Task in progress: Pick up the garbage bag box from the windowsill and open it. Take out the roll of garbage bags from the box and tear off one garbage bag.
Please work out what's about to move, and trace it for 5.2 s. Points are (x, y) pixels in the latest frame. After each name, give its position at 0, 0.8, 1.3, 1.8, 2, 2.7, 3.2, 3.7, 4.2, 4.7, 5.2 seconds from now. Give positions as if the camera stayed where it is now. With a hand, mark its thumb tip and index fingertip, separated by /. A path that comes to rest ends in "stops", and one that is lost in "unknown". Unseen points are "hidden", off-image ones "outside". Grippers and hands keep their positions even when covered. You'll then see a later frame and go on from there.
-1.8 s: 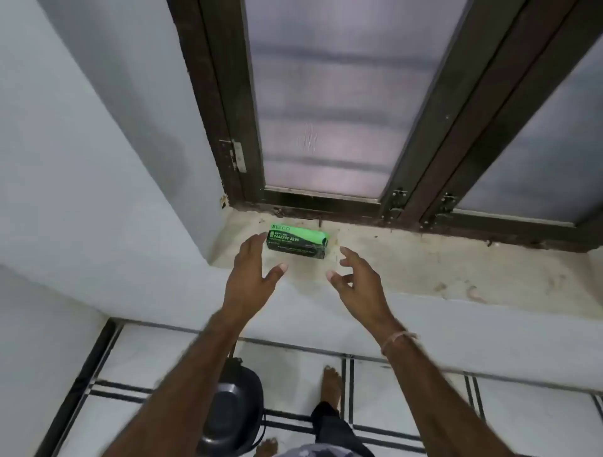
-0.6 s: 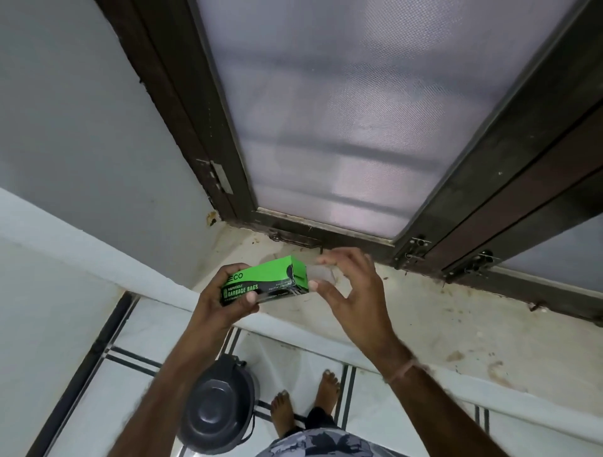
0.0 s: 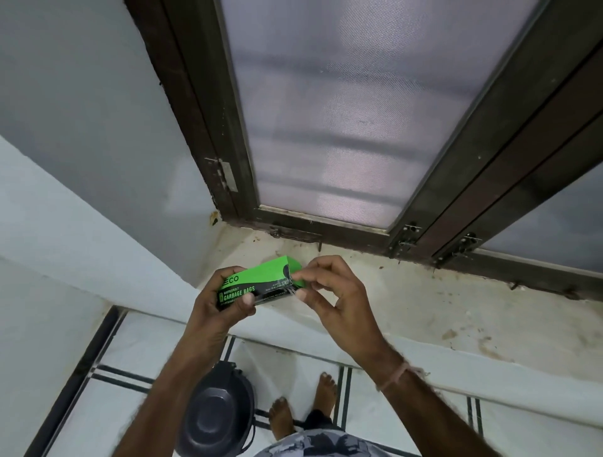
green and black garbage bag box: (260, 284) (249, 298) (243, 300) (263, 304) (275, 302) (298, 296) (296, 285) (305, 269) (287, 263) (287, 260) (276, 261)
roll of black garbage bags: hidden hidden hidden hidden hidden (351, 292) (356, 277) (363, 263) (369, 265) (347, 273) (312, 285)
left hand: (255, 295)/(250, 276) (241, 309)/(243, 285) (231, 312)/(235, 288) (248, 316)/(252, 292) (257, 314)/(265, 290) (298, 306)/(294, 284) (302, 295)/(289, 274) (311, 277)/(302, 258) (289, 270)/(276, 254) (296, 249)/(281, 227) (317, 276)/(324, 265)
right hand: (299, 288)/(294, 272) (290, 306)/(285, 289) (292, 306)/(289, 306) (302, 298)/(296, 285) (314, 292)/(306, 284) (361, 279)/(353, 279) (379, 260)/(374, 257) (351, 259)/(350, 248) (383, 260)/(382, 249) (365, 268)/(361, 261) (319, 259)/(315, 259)

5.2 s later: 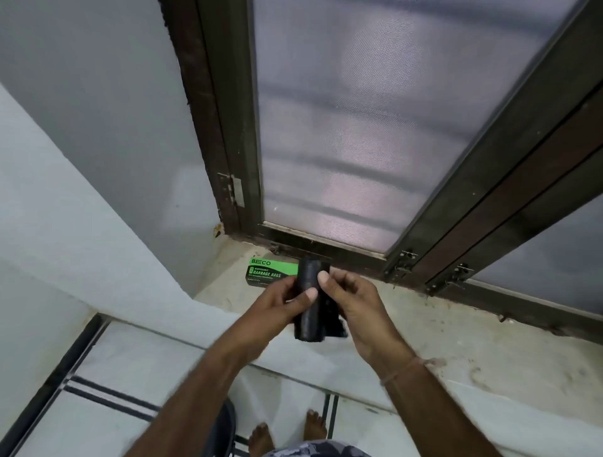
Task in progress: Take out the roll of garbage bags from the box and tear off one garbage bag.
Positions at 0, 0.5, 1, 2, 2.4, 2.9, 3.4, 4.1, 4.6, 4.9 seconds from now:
roll of black garbage bags: (311, 301) (284, 330) (254, 354) (245, 359) (248, 364) (245, 365) (239, 366) stops
single black garbage bag: hidden (318, 321) (294, 349) (293, 333) (286, 346) (289, 344) (287, 335) (282, 337) stops
left hand: (316, 292)/(323, 282) (280, 302)/(302, 292) (259, 311)/(282, 307) (249, 332)/(267, 319) (247, 328)/(269, 319) (242, 321)/(266, 315) (231, 326)/(261, 317) (221, 321)/(259, 318) stops
right hand: (319, 275)/(315, 275) (311, 287)/(305, 297) (276, 303)/(274, 308) (301, 304)/(292, 309) (279, 310)/(277, 325) (292, 296)/(277, 308) (300, 300)/(284, 309) (297, 305)/(283, 308) (287, 311)/(287, 324) (293, 302)/(274, 310)

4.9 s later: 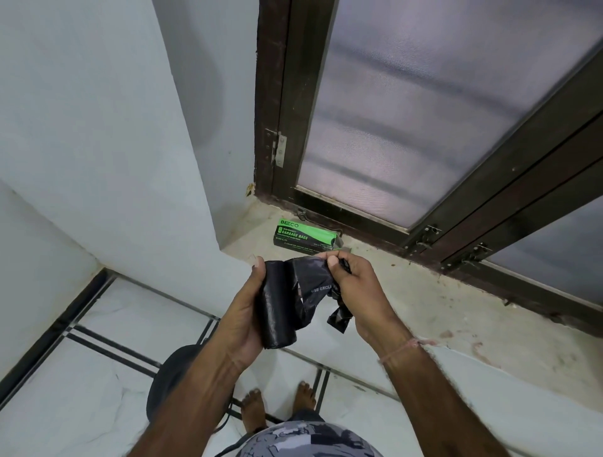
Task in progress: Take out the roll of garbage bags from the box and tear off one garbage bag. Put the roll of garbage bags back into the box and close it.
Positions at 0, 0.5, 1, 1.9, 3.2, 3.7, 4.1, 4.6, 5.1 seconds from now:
green and black garbage bag box: (306, 237) (306, 237) (306, 237) (306, 237) (306, 237) (306, 237) (306, 237) (308, 239) (305, 225)
roll of black garbage bags: (277, 304) (284, 309) (289, 311) (295, 311) (320, 280) (309, 272) (337, 257) (374, 241) (371, 246)
single black garbage bag: (317, 282) (319, 296) (326, 309) (326, 306) (366, 284) (387, 294) (383, 306) (395, 293) (387, 296)
left hand: (265, 258)/(292, 269) (281, 264)/(303, 271) (285, 264)/(308, 271) (295, 264)/(315, 273) (314, 237)/(316, 248) (303, 232)/(299, 243) (322, 228)/(324, 234) (321, 252)/(306, 220) (313, 240)/(304, 214)
right hand: (329, 256)/(312, 261) (309, 271)/(310, 282) (310, 272)/(304, 274) (309, 267)/(306, 269) (365, 236)/(369, 244) (355, 259)/(347, 252) (354, 252)/(340, 253) (388, 244)/(382, 238) (380, 249)/(378, 240)

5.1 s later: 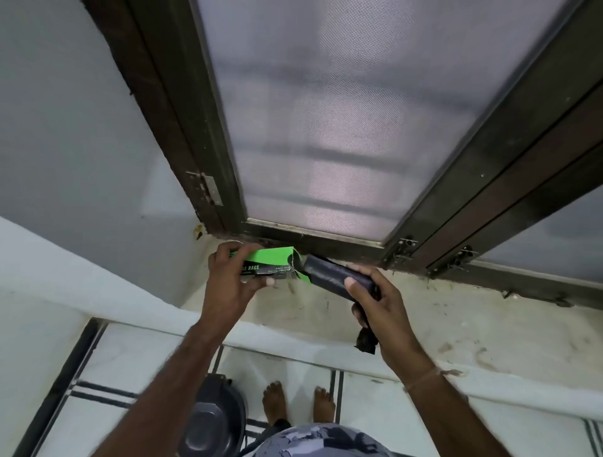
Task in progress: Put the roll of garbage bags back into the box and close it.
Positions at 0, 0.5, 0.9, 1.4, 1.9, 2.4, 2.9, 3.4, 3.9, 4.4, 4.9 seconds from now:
green and black garbage bag box: (265, 262) (263, 266) (274, 282) (264, 287) (269, 298) (260, 297) (263, 304) (268, 301) (272, 279) (266, 279) (266, 279)
roll of black garbage bags: (339, 278) (329, 277) (324, 289) (299, 278) hidden hidden hidden hidden hidden hidden hidden
single black garbage bag: (366, 336) (370, 339) (357, 344) (340, 337) (341, 298) (347, 336) (328, 298) (332, 301) (328, 319) (306, 345) (278, 456)
left hand: (276, 279)/(262, 250) (267, 285)/(262, 251) (275, 301)/(274, 264) (272, 309)/(262, 273) (274, 320)/(267, 283) (265, 318)/(258, 282) (266, 324)/(264, 285) (272, 322)/(266, 285) (274, 293)/(268, 262) (299, 323)/(302, 327) (226, 423)/(234, 409)
right hand: (350, 280)/(347, 269) (336, 283)/(334, 264) (321, 288)/(317, 273) (318, 284)/(312, 272) (309, 296)/(310, 279) (326, 283)/(314, 271) (303, 306)/(305, 304) (306, 298)/(308, 287) (305, 283)/(304, 275) (311, 301)/(288, 304) outside

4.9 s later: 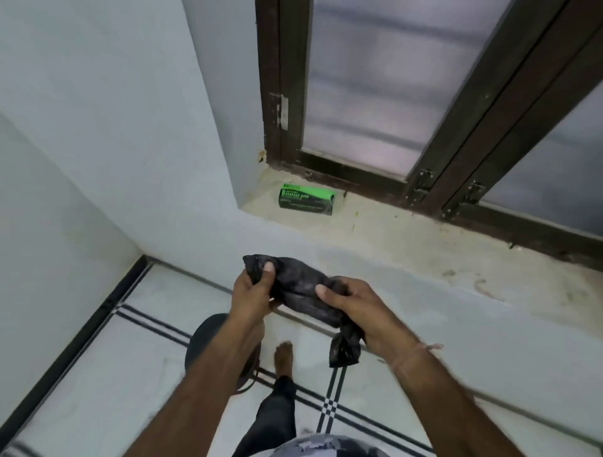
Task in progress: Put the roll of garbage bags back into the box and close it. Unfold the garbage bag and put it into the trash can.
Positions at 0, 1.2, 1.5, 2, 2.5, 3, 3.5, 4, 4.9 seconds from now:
single black garbage bag: (304, 290) outside outside outside outside outside outside outside outside
left hand: (270, 262)/(275, 263) outside outside outside outside outside outside outside outside
right hand: (316, 286)/(313, 294) outside/(24, 446) outside outside outside outside (60, 356)/(47, 363) outside outside

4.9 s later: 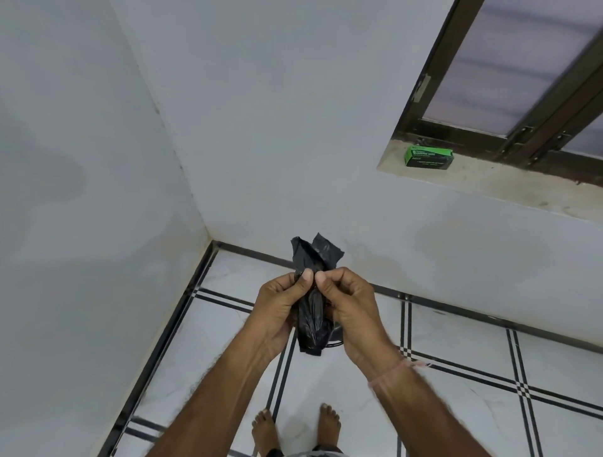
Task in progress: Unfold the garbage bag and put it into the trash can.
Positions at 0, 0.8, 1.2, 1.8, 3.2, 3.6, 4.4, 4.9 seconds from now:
single black garbage bag: (314, 294) (315, 291) (300, 288) (305, 292) (289, 308) (299, 300) (321, 258) (329, 285)
left hand: (312, 273)/(321, 283) (256, 270)/(281, 277) (243, 262)/(267, 269) (219, 275)/(243, 284) (230, 265)/(259, 283) (225, 251)/(254, 263) (269, 214)/(285, 227) (300, 261)/(304, 264)
right hand: (315, 275)/(314, 280) (341, 273)/(327, 273) (330, 274)/(320, 279) (380, 260)/(370, 254) (324, 291)/(327, 314) (358, 270)/(347, 274) (373, 234)/(360, 238) (364, 272)/(353, 271)

